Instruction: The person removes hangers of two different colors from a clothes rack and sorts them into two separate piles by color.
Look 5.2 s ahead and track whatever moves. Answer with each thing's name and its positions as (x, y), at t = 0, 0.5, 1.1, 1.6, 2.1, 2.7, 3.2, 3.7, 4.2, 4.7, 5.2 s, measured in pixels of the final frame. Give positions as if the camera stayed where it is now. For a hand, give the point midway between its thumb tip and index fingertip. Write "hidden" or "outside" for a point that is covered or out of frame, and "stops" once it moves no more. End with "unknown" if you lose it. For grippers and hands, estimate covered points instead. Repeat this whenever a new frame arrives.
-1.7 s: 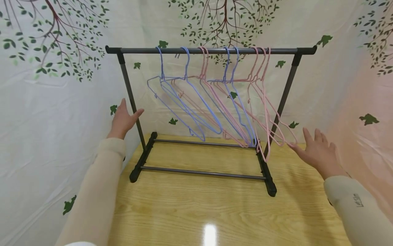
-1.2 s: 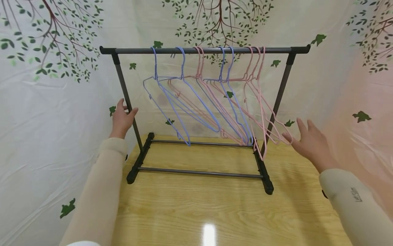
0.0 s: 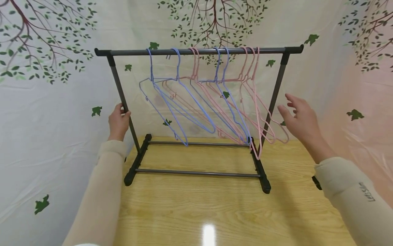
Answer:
pink plastic hanger: (253, 112) (253, 112) (253, 112) (255, 111) (265, 111) (270, 109) (276, 105) (287, 104) (290, 113) (290, 121) (294, 123)
right hand: (283, 99) (273, 94) (256, 97) (257, 102) (269, 104) (276, 102) (289, 98) (303, 99) (308, 110) (309, 125) (312, 132)

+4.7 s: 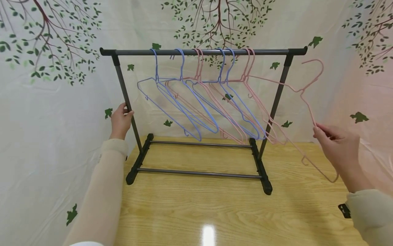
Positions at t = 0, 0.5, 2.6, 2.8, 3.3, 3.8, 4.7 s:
pink plastic hanger: (295, 123) (299, 126) hidden (359, 119) (318, 153) (308, 174) (305, 179)

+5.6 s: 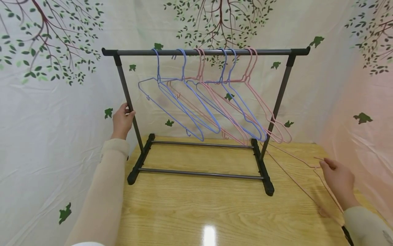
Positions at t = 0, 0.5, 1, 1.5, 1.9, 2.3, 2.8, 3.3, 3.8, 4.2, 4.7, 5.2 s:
pink plastic hanger: (258, 109) (258, 109) (258, 109) (258, 109) (257, 109) (258, 108) (264, 105) (275, 110) (286, 116) (293, 118) (306, 120) (324, 118)
right hand: (324, 159) (309, 131) (293, 111) (274, 104) (267, 105) (267, 105) (277, 103) (290, 113) (302, 121) (312, 129) (326, 134) (342, 134)

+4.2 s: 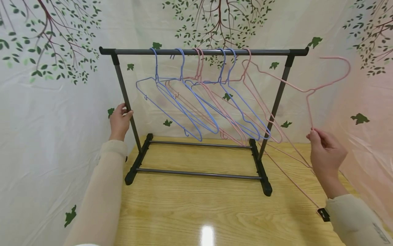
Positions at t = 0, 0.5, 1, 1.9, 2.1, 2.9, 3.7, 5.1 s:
pink plastic hanger: (293, 119) (306, 120) (324, 118) (359, 118) (352, 128) (308, 167) (311, 178) (301, 175)
right hand: (312, 130) (327, 134) (343, 135) (369, 136) (362, 141) (321, 175) (323, 179) (316, 157)

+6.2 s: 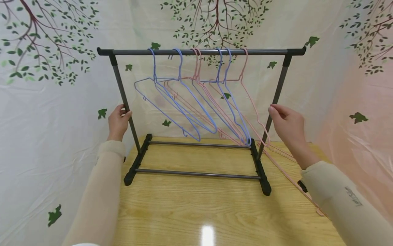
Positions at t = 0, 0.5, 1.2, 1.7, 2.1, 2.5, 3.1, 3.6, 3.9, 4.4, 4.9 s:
pink plastic hanger: (245, 110) (246, 110) (248, 108) (251, 102) (258, 99) (269, 104) (274, 113) (286, 123) (295, 123) (313, 106) (340, 102)
right hand: (270, 106) (252, 108) (257, 107) (260, 104) (268, 107) (280, 116) (288, 128) (303, 136) (311, 137) (328, 127) (348, 126)

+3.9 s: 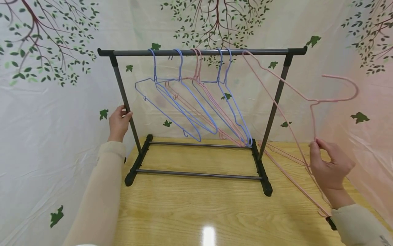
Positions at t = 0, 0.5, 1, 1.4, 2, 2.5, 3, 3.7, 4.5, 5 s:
pink plastic hanger: (298, 124) (316, 107) (343, 103) (346, 121) (300, 169) (299, 175) (302, 179) (296, 180) stops
right hand: (315, 139) (332, 128) (352, 127) (354, 137) (316, 175) (314, 180) (319, 181) (320, 172) (302, 139) (280, 116)

